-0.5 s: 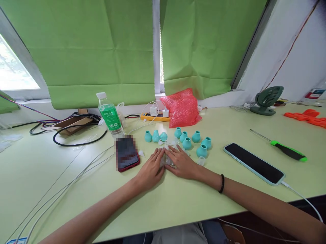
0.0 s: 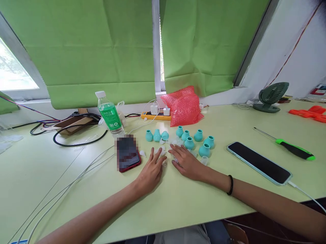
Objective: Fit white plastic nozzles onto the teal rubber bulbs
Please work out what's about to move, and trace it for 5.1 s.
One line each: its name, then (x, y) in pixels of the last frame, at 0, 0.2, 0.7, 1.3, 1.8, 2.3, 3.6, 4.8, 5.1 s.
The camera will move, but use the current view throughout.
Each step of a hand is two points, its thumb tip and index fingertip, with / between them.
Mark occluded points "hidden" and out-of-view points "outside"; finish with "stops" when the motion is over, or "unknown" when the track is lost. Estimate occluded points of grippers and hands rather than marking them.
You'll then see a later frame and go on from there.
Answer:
teal rubber bulb: (204, 150) (204, 150) (204, 150) (204, 150) (204, 150) (204, 150) (204, 150) (182, 168) (185, 171)
translucent white nozzle base: hidden hidden (174, 164) (172, 159) (171, 162) (172, 163) (176, 166) (165, 168) (168, 170)
left hand: (162, 167)/(169, 161) (164, 168)/(168, 162) (165, 166)/(169, 165) (167, 167)/(167, 164) (168, 170)/(168, 166) (167, 169)/(171, 165) (172, 169)/(178, 160) (168, 178)/(170, 162) (166, 169)/(171, 172)
right hand: (174, 162)/(168, 153) (171, 171)/(165, 156) (178, 168)/(174, 161) (175, 162)/(174, 159) (175, 165)/(173, 165) (173, 167)/(174, 167) (175, 173)/(173, 170) (185, 168)/(188, 163) (180, 174)/(179, 165)

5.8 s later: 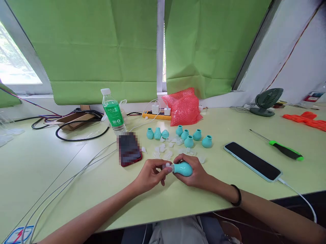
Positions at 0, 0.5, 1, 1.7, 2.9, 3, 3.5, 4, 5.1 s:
teal rubber bulb: (183, 169) (183, 169) (175, 169) (152, 164) (157, 168) (157, 169) (158, 173) (158, 173) (207, 132)
translucent white nozzle base: (170, 167) (171, 168) (164, 157) (157, 151) (166, 165) (166, 165) (167, 169) (167, 168) hidden
left hand: (173, 169)/(175, 170) (173, 175)/(176, 170) (168, 161)/(169, 162) (163, 155)/(160, 153) (170, 168)/(171, 168) (171, 168)/(172, 167) (171, 172)/(173, 168) (170, 173)/(172, 165) (163, 162)/(168, 163)
right hand: (176, 173)/(176, 165) (174, 182)/(171, 165) (174, 185)/(174, 157) (166, 157)/(160, 149) (178, 165)/(173, 161) (176, 166)/(172, 163) (176, 169)/(171, 168) (175, 171)/(169, 167) (205, 120)/(205, 121)

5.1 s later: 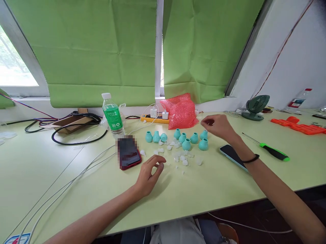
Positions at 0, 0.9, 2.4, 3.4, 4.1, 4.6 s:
small white plastic valve: hidden (157, 160) (166, 164) (164, 165) (164, 161) (158, 160)
left hand: (163, 164)/(167, 165) (157, 156)/(159, 159) (166, 169)/(170, 163) (166, 168)/(169, 161) (166, 165)/(167, 161) (158, 156)/(159, 158)
right hand: (201, 124)/(201, 124) (173, 146)/(172, 149) (167, 163)/(168, 185) (166, 162)/(168, 183) (165, 160)/(169, 175) (174, 148)/(175, 151)

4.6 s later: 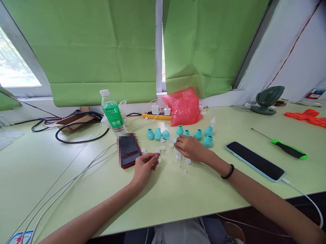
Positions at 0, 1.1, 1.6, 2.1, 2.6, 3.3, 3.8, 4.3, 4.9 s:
translucent white nozzle base: hidden hidden hidden hidden (161, 157) (165, 155) (164, 155) (164, 154) (168, 154)
small white plastic valve: (159, 159) (160, 159) (159, 158) (161, 157) (156, 154) (161, 156) (161, 155) (162, 155) hidden
left hand: (160, 155)/(161, 156) (160, 158)/(160, 157) (159, 158)/(159, 157) (161, 156)/(164, 163) (157, 154)/(158, 153) (162, 157)/(164, 154) (161, 157)/(161, 156) (162, 157)/(163, 154) (164, 159)/(166, 151)
right hand: (177, 146)/(177, 149) (168, 155)/(168, 158) (167, 156)/(167, 158) (164, 157)/(161, 156) (163, 166)/(160, 167) (167, 154)/(171, 154) (165, 159)/(166, 153) (165, 159)/(168, 153) (166, 161)/(172, 156)

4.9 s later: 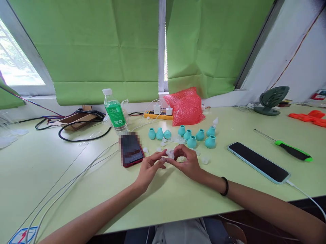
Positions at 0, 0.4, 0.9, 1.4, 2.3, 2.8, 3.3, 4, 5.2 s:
teal rubber bulb: (192, 142) (192, 142) (192, 142) (192, 142) (180, 152) (178, 156) (178, 158) (180, 162) (180, 150)
translucent white nozzle base: (170, 154) (171, 156) (168, 157) (165, 158) (160, 153) (164, 155) (166, 158) (170, 167) (170, 147)
left hand: (166, 159)/(168, 151) (168, 164)/(171, 152) (164, 155)/(171, 153) (166, 156)/(168, 160) (164, 156)/(162, 149) (166, 156)/(166, 152) (168, 165)/(168, 155) (171, 172)/(175, 163) (155, 161)/(166, 153)
right hand: (168, 161)/(174, 156) (167, 161)/(177, 161) (167, 164)/(173, 164) (182, 140)/(184, 137) (178, 156)/(177, 149) (174, 157)/(173, 154) (176, 160)/(173, 158) (177, 176)/(178, 171) (170, 154)/(172, 154)

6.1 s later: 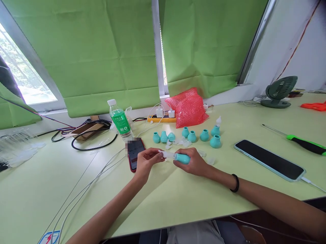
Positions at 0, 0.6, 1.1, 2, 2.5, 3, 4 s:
teal rubber bulb: (182, 159) (182, 162) (182, 161) (209, 121) (208, 121) (206, 128) (206, 128)
translucent white nozzle base: (172, 156) (172, 158) (172, 159) (201, 113) (209, 113) (207, 123) (207, 123)
white cone nozzle tip: (165, 154) (165, 156) (165, 158) (198, 107) (207, 109) (207, 119) (207, 119)
left hand: (163, 153)/(162, 152) (165, 156)/(165, 156) (166, 157)/(167, 157) (169, 159)/(174, 159) (170, 163)/(175, 159) (171, 165)/(177, 161) (172, 167)/(179, 164)
right hand: (175, 162)/(175, 160) (174, 164)/(174, 160) (174, 165)/(177, 166) (203, 116)/(202, 115) (208, 118)/(209, 107) (206, 123)/(205, 115) (188, 136)/(186, 131)

